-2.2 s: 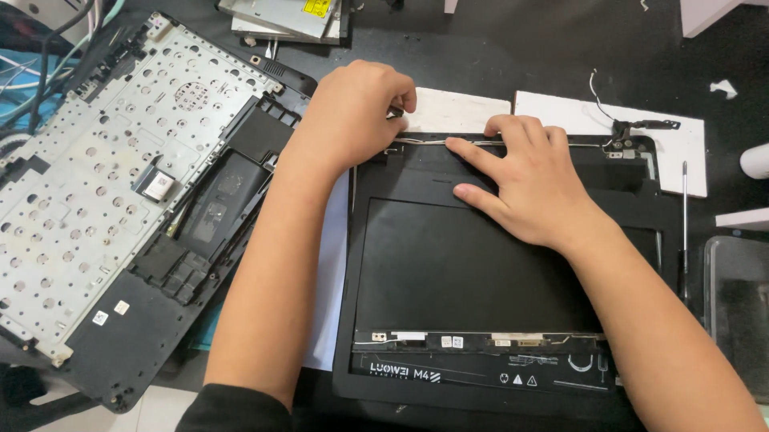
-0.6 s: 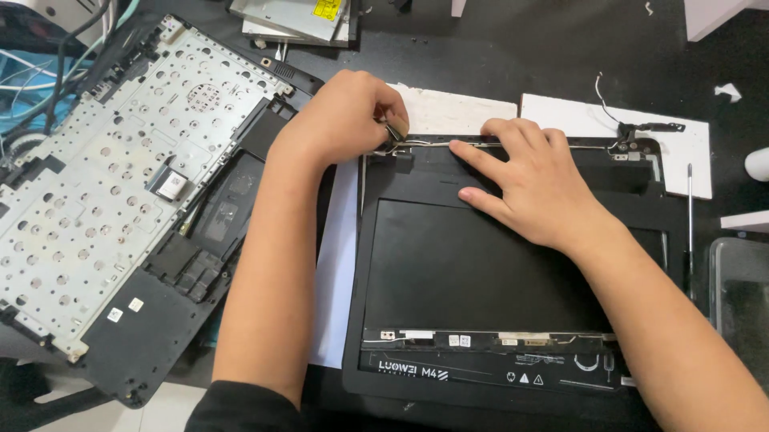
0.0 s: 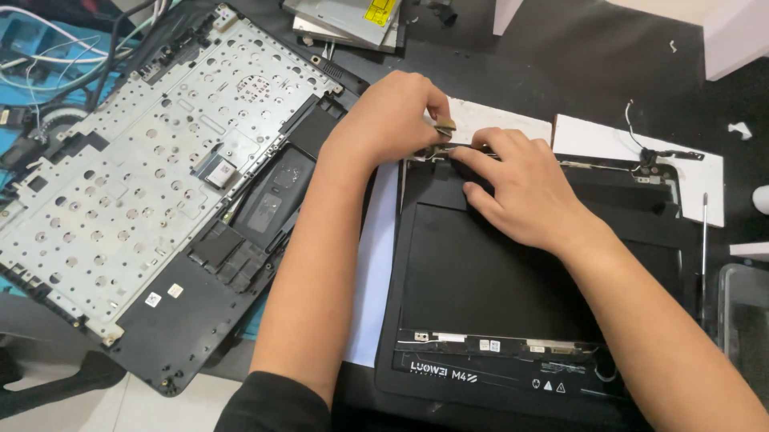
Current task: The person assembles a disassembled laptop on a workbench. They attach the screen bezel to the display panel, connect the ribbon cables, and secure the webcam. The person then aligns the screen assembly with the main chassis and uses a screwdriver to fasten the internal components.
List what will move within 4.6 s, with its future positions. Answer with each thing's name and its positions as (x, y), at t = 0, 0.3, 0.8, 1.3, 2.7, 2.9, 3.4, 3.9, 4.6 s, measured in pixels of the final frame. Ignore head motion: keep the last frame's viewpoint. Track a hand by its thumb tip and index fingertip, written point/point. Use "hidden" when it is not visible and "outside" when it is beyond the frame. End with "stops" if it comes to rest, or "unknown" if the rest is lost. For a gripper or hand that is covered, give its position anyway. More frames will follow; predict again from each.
left hand: (434, 135)/(443, 123) (434, 132)/(434, 122) (453, 144)/(461, 129) (450, 148)/(458, 134) (420, 143)/(435, 103) (423, 139)/(436, 104) (425, 133)/(432, 92) (429, 139)/(431, 96) (434, 146)/(433, 101)
right hand: (469, 191)/(457, 156) (463, 188)/(454, 157) (461, 191)/(453, 154) (458, 191)/(456, 158) (459, 193)/(452, 155) (459, 192)/(451, 154) (474, 160)/(462, 112) (450, 149)/(443, 119) (450, 147)/(449, 130)

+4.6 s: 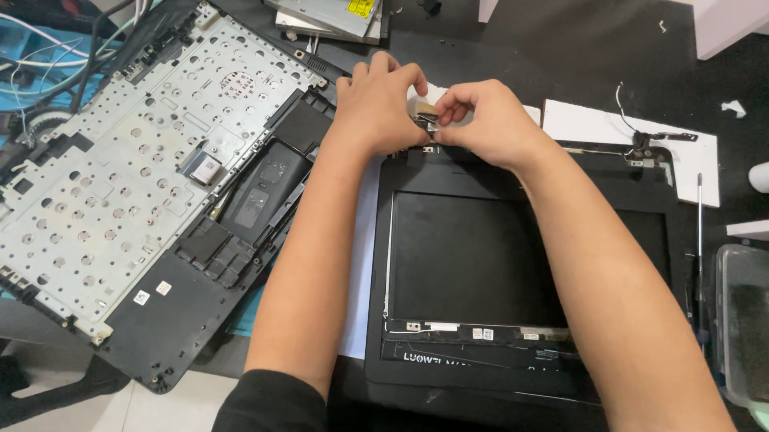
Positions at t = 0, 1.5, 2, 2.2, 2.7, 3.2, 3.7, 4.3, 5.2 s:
black Acer screen bezel: (529, 277) (529, 277) (529, 277) (529, 277) (530, 286) (536, 298) (537, 279) (539, 265) (543, 255)
left hand: (422, 139)/(419, 94) (415, 130)/(409, 118) (411, 124)/(410, 112) (411, 125)/(413, 100) (440, 65)/(426, 35) (377, 163)/(375, 161) (401, 200)/(394, 174) (401, 194)/(390, 170) (420, 204)/(399, 157)
right hand: (438, 140)/(437, 122) (437, 117)/(436, 120) (538, 140)/(539, 115) (623, 222)/(638, 191) (674, 306)/(708, 294) (698, 276)/(715, 274) (685, 271)/(706, 245) (680, 239)/(691, 216) (654, 182)/(672, 176)

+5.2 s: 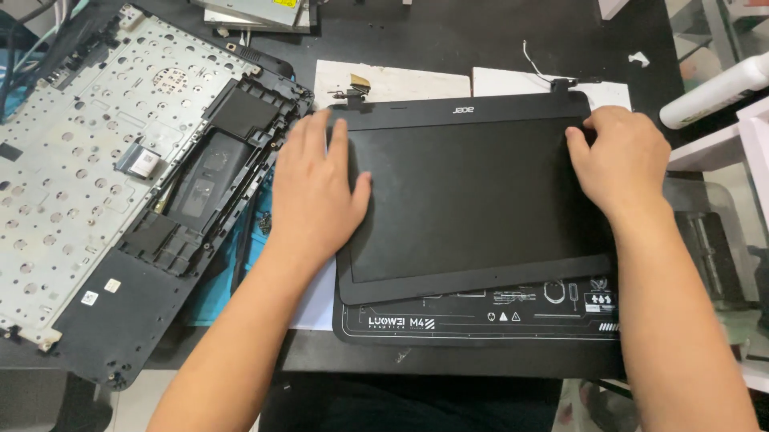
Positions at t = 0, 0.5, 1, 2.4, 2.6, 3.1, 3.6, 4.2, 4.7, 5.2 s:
black Acer screen bezel: (476, 197) (472, 194) (470, 203) (469, 217) (465, 218) (469, 203) (475, 193) (484, 189) (476, 187) (488, 187)
laptop display panel with lid, hinges and cables: (476, 196) (472, 193) (470, 203) (469, 216) (465, 218) (470, 203) (475, 193) (484, 189) stops
left hand: (364, 174)/(337, 132) (379, 181)/(353, 131) (529, 84)/(536, 75) (554, 104)/(555, 80) (550, 105)/(559, 75) (544, 118)/(541, 52) (427, 176)/(391, 122) (414, 179)/(389, 133) (398, 161)/(385, 143) (353, 109)/(355, 97)
right hand: (573, 131)/(587, 124) (575, 127)/(564, 90) (572, 133)/(564, 86) (583, 127)/(589, 105) (581, 128)/(585, 104) (566, 135)/(559, 114) (566, 136)/(568, 117) (368, 101)/(362, 85) (366, 100)/(368, 82) (375, 85)/(360, 69)

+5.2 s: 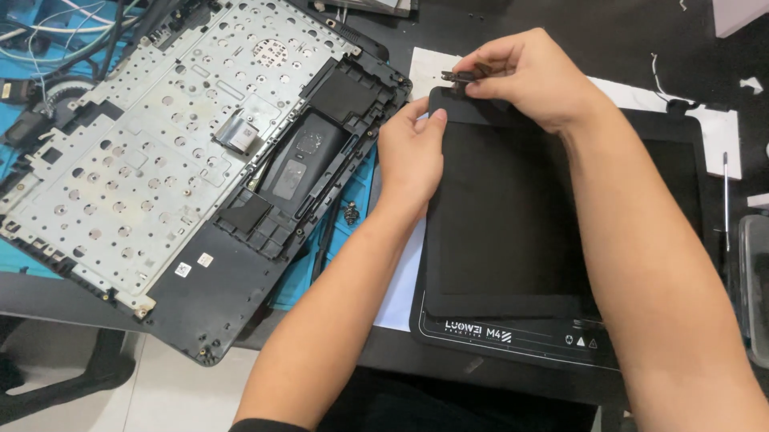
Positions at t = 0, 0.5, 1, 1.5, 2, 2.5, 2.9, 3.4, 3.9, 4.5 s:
left hand: (444, 111)/(445, 98) (446, 112)/(446, 95) (446, 112)/(444, 97) (438, 114)/(439, 97) (437, 115)/(437, 98) (435, 112)/(437, 95) (452, 106)/(464, 109) (457, 107)/(468, 111) (466, 115)/(467, 112) (462, 117)/(464, 115)
right hand: (472, 89)/(459, 70) (463, 71)/(449, 56) (584, 22)/(579, 9) (691, 89)/(674, 93) (687, 94)/(689, 79) (718, 105)/(697, 101) (674, 133)/(700, 101) (534, 122)/(539, 96) (477, 119)/(486, 111) (542, 123)/(549, 115)

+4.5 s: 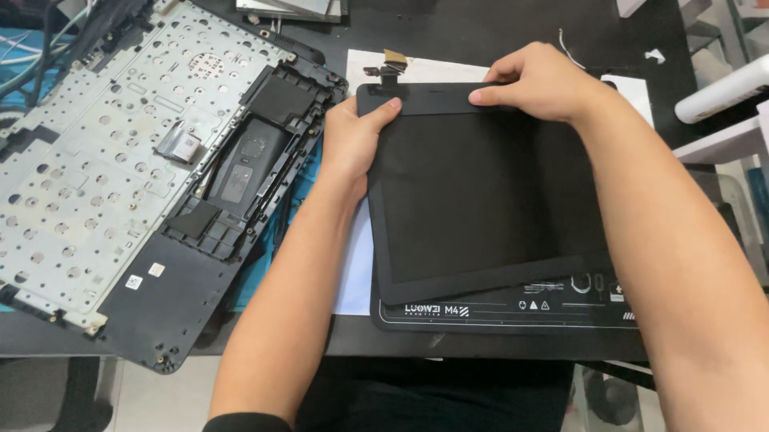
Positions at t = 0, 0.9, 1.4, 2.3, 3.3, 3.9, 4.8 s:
black Acer screen bezel: (507, 190) (572, 174) (594, 229) (521, 194) (517, 158) (520, 165) (547, 147)
laptop display panel with lid, hinges and cables: (507, 190) (572, 174) (594, 229) (521, 194) (517, 158) (520, 165) (547, 147)
left hand: (399, 102)/(402, 100) (438, 159)/(439, 165) (471, 236)/(493, 192) (354, 186)/(334, 153) (372, 128)/(385, 114) (422, 151)/(440, 142) (455, 214)/(446, 230)
right hand: (475, 101)/(481, 94) (640, 105)/(634, 66) (729, 221)/(719, 182) outside (681, 163)/(663, 138) (542, 261)/(593, 211) (535, 241)/(558, 254)

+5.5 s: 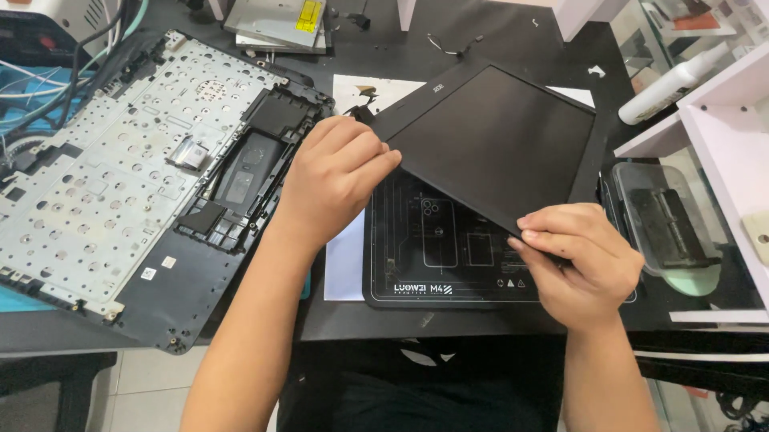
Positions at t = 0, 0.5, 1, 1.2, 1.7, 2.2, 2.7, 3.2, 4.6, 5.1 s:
black Acer screen bezel: (493, 144) (487, 158) (464, 151) (477, 146) (471, 137) (462, 143) (479, 147) (469, 144) (457, 135) (461, 154)
laptop display panel with lid, hinges and cables: (493, 144) (487, 158) (464, 151) (477, 146) (471, 137) (462, 143) (479, 147) (469, 144) (457, 135) (461, 154)
left hand: (391, 162)/(391, 159) (397, 176)/(388, 183) (440, 230)/(452, 226) (434, 224)/(447, 220) (437, 229)/(445, 223) (394, 213)/(403, 202) (411, 211)/(414, 205) (396, 196)/(401, 185) (401, 207)/(409, 193) (459, 201)/(459, 194)
right hand: (509, 233)/(530, 234) (492, 254)/(513, 256) (473, 249)/(487, 246) (493, 224)/(504, 224) (473, 216)/(479, 211) (460, 231)/(468, 230) (507, 233)/(515, 229) (529, 190)/(523, 178) (520, 170)/(529, 160) (501, 190)/(513, 184)

